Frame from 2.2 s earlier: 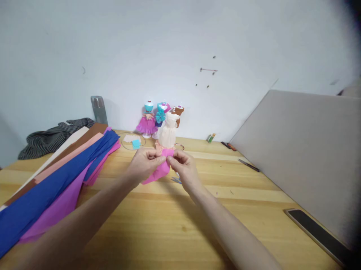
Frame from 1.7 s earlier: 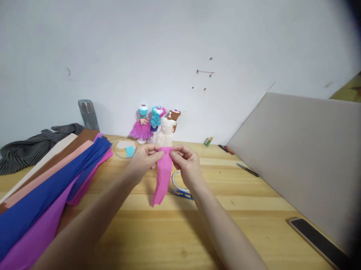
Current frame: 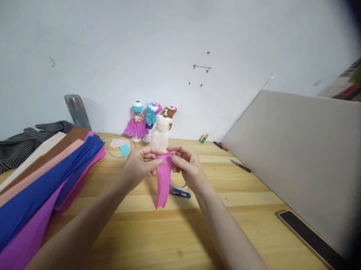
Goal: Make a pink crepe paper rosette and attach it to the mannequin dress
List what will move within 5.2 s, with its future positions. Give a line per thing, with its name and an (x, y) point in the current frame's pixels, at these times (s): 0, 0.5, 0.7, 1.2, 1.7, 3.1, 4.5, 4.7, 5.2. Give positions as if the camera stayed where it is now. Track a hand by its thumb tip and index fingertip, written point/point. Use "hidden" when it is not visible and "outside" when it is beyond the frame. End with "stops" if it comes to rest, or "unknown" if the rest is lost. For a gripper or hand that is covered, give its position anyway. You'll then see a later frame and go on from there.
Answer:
pink crepe paper strip: (164, 176) (165, 178) (159, 178) (166, 156) (164, 154) (167, 156) (157, 168) stops
left hand: (167, 163)/(165, 157) (163, 160)/(166, 161) (163, 158)/(165, 157) (166, 157)/(165, 156) (165, 156)/(158, 156) (164, 158)/(165, 155) (157, 154)/(158, 160) (159, 156)/(159, 161) (165, 162)/(163, 151)
right hand: (170, 157)/(168, 152) (167, 156)/(169, 159) (167, 155)/(168, 158) (170, 156)/(170, 157) (169, 155)/(171, 157) (170, 158)/(171, 156) (167, 158)/(168, 150) (164, 159)/(164, 153) (167, 158)/(168, 161)

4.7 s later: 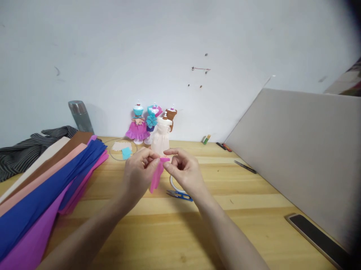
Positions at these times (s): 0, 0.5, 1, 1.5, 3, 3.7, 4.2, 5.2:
pink crepe paper strip: (159, 171) (159, 173) (159, 179) (164, 158) stops
left hand: (159, 159)/(159, 164) (165, 165)/(163, 153) (164, 160)/(162, 163) (164, 161)/(162, 161) (159, 161)/(169, 159) (161, 162)/(166, 161) (163, 164)/(168, 162) (157, 161)/(168, 162)
right hand: (164, 162)/(164, 156) (167, 161)/(169, 164) (166, 160)/(170, 163) (171, 160)/(174, 162) (173, 161)/(170, 158) (173, 161)/(173, 162) (175, 162)/(175, 164) (175, 163)/(171, 162)

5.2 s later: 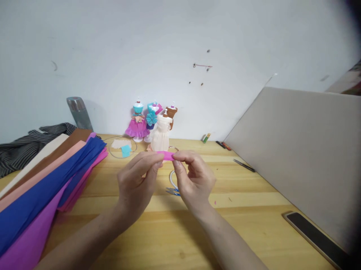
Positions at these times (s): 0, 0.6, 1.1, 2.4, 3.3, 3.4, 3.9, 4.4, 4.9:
pink crepe paper strip: (167, 156) (169, 158) (170, 161) (168, 167) (169, 156) (169, 157) (167, 157) (165, 159) (168, 156)
right hand: (176, 161)/(172, 160) (174, 160)/(172, 159) (167, 167)/(169, 156) (175, 160)/(172, 160) stops

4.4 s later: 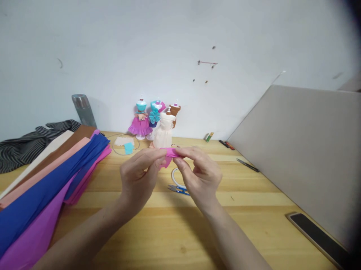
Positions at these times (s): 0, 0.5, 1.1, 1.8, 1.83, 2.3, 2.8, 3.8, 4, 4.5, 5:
pink crepe paper strip: (169, 155) (172, 152) (172, 152) (168, 157) (168, 157) (171, 151) (170, 151) (169, 153) (169, 159) (164, 164) (166, 170)
left hand: (162, 155)/(172, 154) (163, 157)/(170, 151) (164, 156)/(172, 154) (159, 155)/(169, 154) (159, 155)/(169, 154) (164, 156)/(171, 157) (165, 157)/(170, 158) (161, 154)/(170, 156) (162, 158)/(171, 145) (165, 159)/(171, 158) (167, 159)/(171, 160)
right hand: (176, 156)/(173, 153) (178, 157)/(177, 160) (179, 157)/(176, 156) (179, 155)/(174, 157) (179, 155)/(174, 157) (178, 156)/(178, 161) (178, 157)/(174, 154) (178, 156)/(175, 159) (180, 156)/(176, 160) (176, 159)/(171, 164) (173, 166)/(170, 153)

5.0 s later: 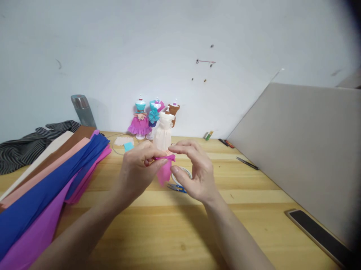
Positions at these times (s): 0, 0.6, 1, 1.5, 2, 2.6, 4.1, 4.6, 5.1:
pink crepe paper strip: (165, 169) (164, 176) (164, 174) (164, 171) (165, 169) (163, 161) (170, 152) (166, 148) (169, 151)
left hand: (166, 158)/(170, 158) (166, 160)/(169, 162) (165, 157)/(166, 155) (165, 158)/(165, 163) (166, 159)/(168, 164) (162, 159)/(164, 153) (167, 156)/(166, 156) stops
right hand: (171, 164)/(168, 151) (172, 160)/(169, 160) (170, 156)/(174, 160) (174, 156)/(171, 153) (170, 159)/(170, 162) (170, 156)/(169, 162) (175, 155)/(178, 156) (171, 155)/(175, 157) (174, 156)/(177, 158)

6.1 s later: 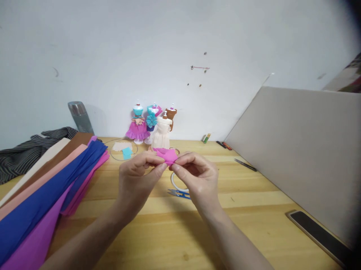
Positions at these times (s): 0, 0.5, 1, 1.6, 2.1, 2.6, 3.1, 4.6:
right hand: (172, 164)/(176, 168) (172, 163)/(173, 163) (172, 162)/(170, 163) (172, 160)/(169, 161) (173, 159)/(169, 160) (175, 160)/(173, 164) (173, 163)/(175, 166) (171, 161)/(172, 164)

